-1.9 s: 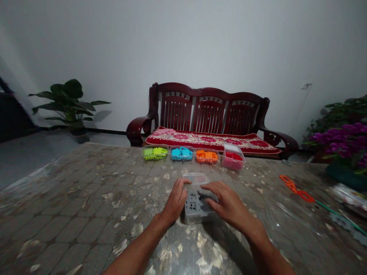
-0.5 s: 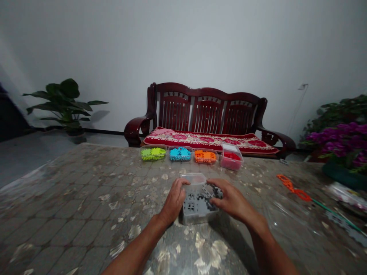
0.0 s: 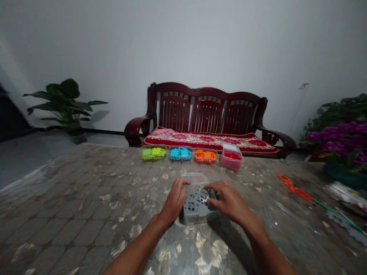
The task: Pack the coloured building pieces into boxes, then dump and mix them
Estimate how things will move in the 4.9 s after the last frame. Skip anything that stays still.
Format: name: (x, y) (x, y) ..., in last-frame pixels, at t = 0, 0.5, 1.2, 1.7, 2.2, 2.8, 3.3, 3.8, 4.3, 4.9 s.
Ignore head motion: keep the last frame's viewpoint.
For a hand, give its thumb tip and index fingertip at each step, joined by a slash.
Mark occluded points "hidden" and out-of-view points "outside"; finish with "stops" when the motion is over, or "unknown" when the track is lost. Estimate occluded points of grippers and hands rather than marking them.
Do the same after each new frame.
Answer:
grey building piece: hidden hidden (221, 190) (222, 186) (209, 199) (203, 201) (206, 202) (206, 202) hidden hidden
grey building piece: hidden hidden hidden hidden hidden hidden (220, 191) (224, 187) (194, 200) (193, 200)
left hand: (183, 189)/(189, 187) (183, 189)/(189, 187) (183, 189)/(189, 187) (183, 188)/(189, 187) (183, 189)/(189, 187) (183, 189)/(189, 187) (184, 189)/(190, 192) (184, 189)/(189, 194) (183, 189)/(187, 182) (184, 189)/(187, 181)
right hand: (211, 201)/(204, 189) (209, 197)/(205, 188) (221, 194)/(221, 183) (224, 192)/(219, 180) (215, 202)/(205, 191) (213, 209)/(200, 201) (226, 195)/(219, 182) (225, 193)/(221, 181) (200, 203)/(194, 195) (196, 198)/(190, 193)

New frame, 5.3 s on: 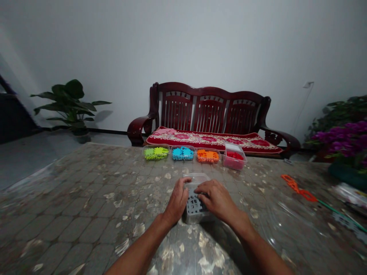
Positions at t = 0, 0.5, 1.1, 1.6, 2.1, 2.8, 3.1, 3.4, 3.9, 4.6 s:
grey building piece: hidden (221, 191) (221, 184) (197, 201) (192, 204) (195, 203) (195, 203) (195, 203) (195, 203) hidden
grey building piece: hidden hidden hidden hidden hidden hidden (221, 193) (224, 192) (222, 187) (200, 198)
right hand: (198, 197)/(193, 194) (227, 193)/(222, 181) (225, 191)/(220, 179) (207, 204)/(197, 194) (200, 203)/(192, 201) (216, 187)/(210, 181) (227, 198)/(219, 183) (228, 200)/(218, 187) (227, 193)/(220, 180) (209, 198)/(202, 194)

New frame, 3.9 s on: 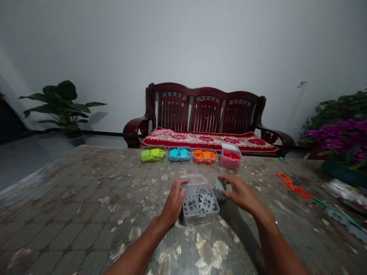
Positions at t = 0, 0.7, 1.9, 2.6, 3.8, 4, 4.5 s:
clear plastic box with hinged lid: (200, 205) (199, 205) (195, 211) (197, 208) (199, 206) stops
grey building piece: (219, 187) (197, 199) (191, 205) stops
right hand: (224, 193)/(217, 180) (206, 199)/(199, 195) (191, 211)/(184, 196) (198, 206)/(190, 197) (212, 202)/(207, 186) (209, 204)/(203, 193) (222, 190)/(217, 186)

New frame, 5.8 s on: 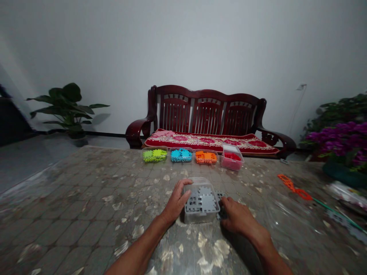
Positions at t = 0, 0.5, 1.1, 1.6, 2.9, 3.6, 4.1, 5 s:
grey building piece: (222, 213) (220, 194) (193, 201) (194, 202) hidden hidden hidden hidden
grey building piece: hidden hidden hidden (221, 196) (207, 197) (207, 202) (207, 202) hidden
grey building piece: hidden hidden hidden hidden hidden (221, 199) (219, 197) (205, 189)
left hand: (189, 191)/(192, 184) (185, 189)/(188, 179) (186, 189)/(187, 177) (187, 190)/(187, 178) (188, 193)/(194, 189) (189, 195)/(195, 194) (182, 190)/(184, 181) (179, 186)/(183, 181)
right hand: (228, 221)/(221, 208) (227, 202)/(223, 190) (196, 196)/(191, 195) (216, 181)/(212, 178) (209, 195)/(204, 186) (215, 186)/(210, 184) (224, 203)/(219, 191) (208, 193)/(205, 176)

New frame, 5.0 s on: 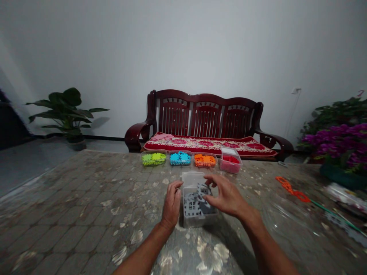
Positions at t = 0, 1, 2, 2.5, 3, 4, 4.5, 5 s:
clear plastic box with hinged lid: (199, 206) (198, 206) (197, 206) (197, 198) (217, 202) (241, 196) (243, 196) (253, 187)
grey building piece: (204, 192) (204, 202) hidden hidden hidden hidden hidden hidden
left hand: (178, 190)/(182, 185) (189, 190)/(179, 181) unknown
right hand: (207, 196)/(204, 179) (207, 189)/(209, 178) (205, 213)/(204, 210) (194, 212)/(197, 217) (222, 211)/(223, 218) (242, 206)/(238, 189) (249, 209)/(246, 210) (255, 197)/(252, 196)

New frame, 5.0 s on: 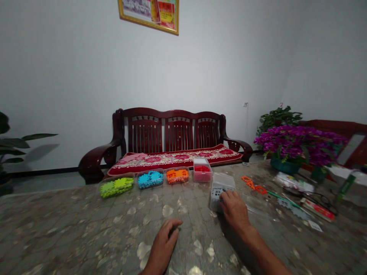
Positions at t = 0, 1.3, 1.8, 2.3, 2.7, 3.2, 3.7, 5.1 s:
clear plastic box with hinged lid: (222, 192) (223, 175) stops
clear box of lime green pieces: (117, 186) (117, 186) (117, 186) (117, 186) (116, 186) (117, 194) (162, 224) (163, 221)
left hand: (179, 230)/(182, 226) (177, 238)/(181, 221) (183, 235)/(181, 220) (135, 219)/(136, 205) (119, 202)/(123, 193) (116, 205)/(127, 200) (154, 249)/(168, 240) (156, 236)/(157, 207)
right hand: (224, 202)/(222, 202) (196, 205)/(191, 199) (189, 215)/(191, 204) (192, 218)/(192, 211) (192, 218)/(192, 210) (192, 218)/(192, 211) (192, 220)/(191, 212) (260, 226)/(250, 222)

